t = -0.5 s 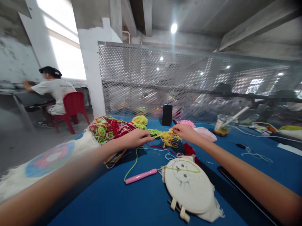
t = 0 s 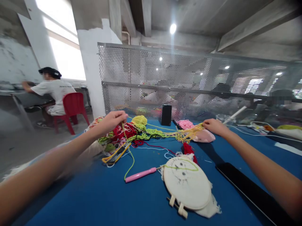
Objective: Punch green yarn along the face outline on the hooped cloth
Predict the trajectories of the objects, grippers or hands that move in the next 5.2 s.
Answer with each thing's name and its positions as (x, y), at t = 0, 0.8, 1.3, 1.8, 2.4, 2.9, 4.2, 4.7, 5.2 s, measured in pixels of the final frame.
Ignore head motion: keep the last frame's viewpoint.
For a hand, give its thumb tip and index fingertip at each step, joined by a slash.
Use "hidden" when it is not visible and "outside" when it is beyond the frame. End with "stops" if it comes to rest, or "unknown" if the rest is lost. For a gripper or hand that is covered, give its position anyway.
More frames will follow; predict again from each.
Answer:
pink punch needle: (141, 175) (141, 175) (147, 166) (150, 152) (159, 146) (159, 138) (160, 147) (160, 149) (164, 148)
tangled golden-yellow yarn: (190, 132) (215, 140) stops
green yarn strand: (131, 157) (117, 162) (117, 162) (131, 146) (151, 124) (153, 117) (153, 123) (158, 135) (158, 135)
left hand: (128, 116)/(124, 122) (150, 189)/(147, 191) (143, 166)/(141, 167) (150, 158)/(152, 157) (159, 145)/(159, 144) (162, 138)/(157, 131) (164, 144)/(159, 145) (163, 146)/(160, 146) (167, 148)/(168, 143)
right hand: (204, 124)/(204, 127) (189, 148)/(187, 150) (175, 151)/(171, 155) (134, 137)/(131, 141) (150, 114)/(148, 110) (157, 108)/(156, 104) (148, 109)/(145, 105) (176, 138)/(178, 142) (180, 154)/(176, 155)

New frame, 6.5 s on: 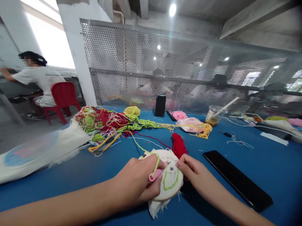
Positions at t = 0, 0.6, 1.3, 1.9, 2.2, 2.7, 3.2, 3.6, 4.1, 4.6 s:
pink punch needle: (156, 175) (151, 172) (151, 156) (143, 149) (143, 149) (142, 149) (145, 150) (151, 154) (144, 146) (146, 148)
embroidery hoop with white cloth: (163, 176) (159, 180) (157, 161) (159, 162) stops
left hand: (159, 175)/(161, 176) (156, 177)/(156, 177) (157, 159)/(156, 160) (148, 147)/(148, 151) (146, 147)/(147, 149) (145, 148)/(147, 150) (151, 151)/(153, 154) (156, 155)/(158, 158) (147, 144)/(149, 148) (149, 146)/(151, 150)
right hand: (177, 162)/(183, 173) (155, 151)/(163, 158) (167, 146)/(173, 154) (168, 147)/(176, 156) (169, 148)/(177, 157) (169, 148)/(178, 157) (170, 149)/(178, 157) (169, 149)/(178, 158) (170, 149)/(181, 158) (171, 149)/(182, 158)

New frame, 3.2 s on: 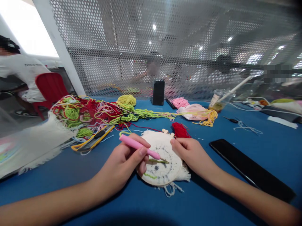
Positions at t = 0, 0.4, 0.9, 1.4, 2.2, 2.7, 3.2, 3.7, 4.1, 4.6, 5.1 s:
pink punch needle: (140, 147) (148, 152) (139, 142) (141, 144) (147, 147) (143, 144) (147, 150) (152, 148) (144, 143) (147, 144) (161, 154)
left hand: (148, 148)/(151, 151) (155, 153)/(158, 156) (142, 138)/(146, 144) (145, 142)/(148, 146) (153, 146)/(156, 151) (147, 141)/(150, 145) (154, 151)/(156, 157) (160, 147)/(162, 156) (149, 138)/(150, 146) (154, 142)/(155, 150) (171, 156)/(172, 160)

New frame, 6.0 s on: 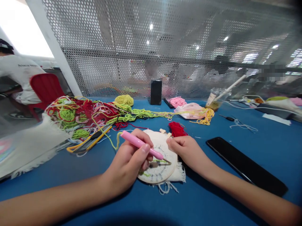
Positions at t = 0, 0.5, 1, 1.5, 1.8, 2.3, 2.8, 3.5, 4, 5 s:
pink punch needle: (143, 146) (142, 146) (155, 156) (144, 146) (142, 147) (143, 148) (152, 163) (138, 149) (150, 161) (148, 158)
left hand: (148, 144)/(149, 148) (148, 145)/(149, 150) (163, 160)/(165, 166) (151, 147)/(153, 152) (149, 147)/(150, 153) (149, 148)/(151, 154) (160, 166)/(162, 171) (147, 149)/(147, 154) (157, 167)/(159, 170) (155, 165)/(157, 168)

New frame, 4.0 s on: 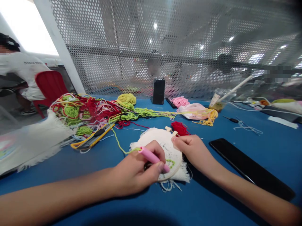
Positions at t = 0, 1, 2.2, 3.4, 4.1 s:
pink punch needle: (154, 159) (151, 157) (145, 147) (147, 153) (141, 138)
left hand: (161, 166)/(163, 169) (159, 164)/(161, 167) (154, 148)/(153, 154) (155, 157)/(155, 161) (152, 141)/(149, 146)
right hand: (172, 138)/(185, 149) (174, 137)/(186, 149) (175, 138)/(188, 149) (175, 136)/(185, 148) (175, 136)/(178, 150)

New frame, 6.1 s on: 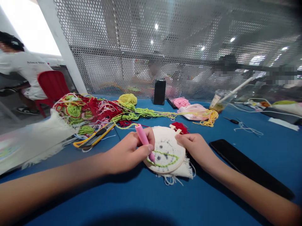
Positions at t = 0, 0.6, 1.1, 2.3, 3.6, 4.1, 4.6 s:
pink punch needle: (145, 143) (134, 141) (127, 142) (141, 138) hidden (135, 140) (135, 140)
embroidery hoop with white cloth: (164, 151) (164, 166) (164, 181) (171, 167) (172, 173) stops
green yarn strand: (123, 127) (123, 127) (123, 127) (123, 127) hidden hidden (111, 131)
left hand: (154, 148)/(151, 152) (137, 146)/(142, 146) (133, 147)/(134, 149) (152, 138)/(157, 142) unknown
right hand: (176, 136)/(187, 148) (181, 151)/(188, 160) (163, 148)/(163, 150) (178, 135)/(186, 147) (93, 153)/(104, 157) (97, 121)/(62, 133) (95, 110)/(68, 111)

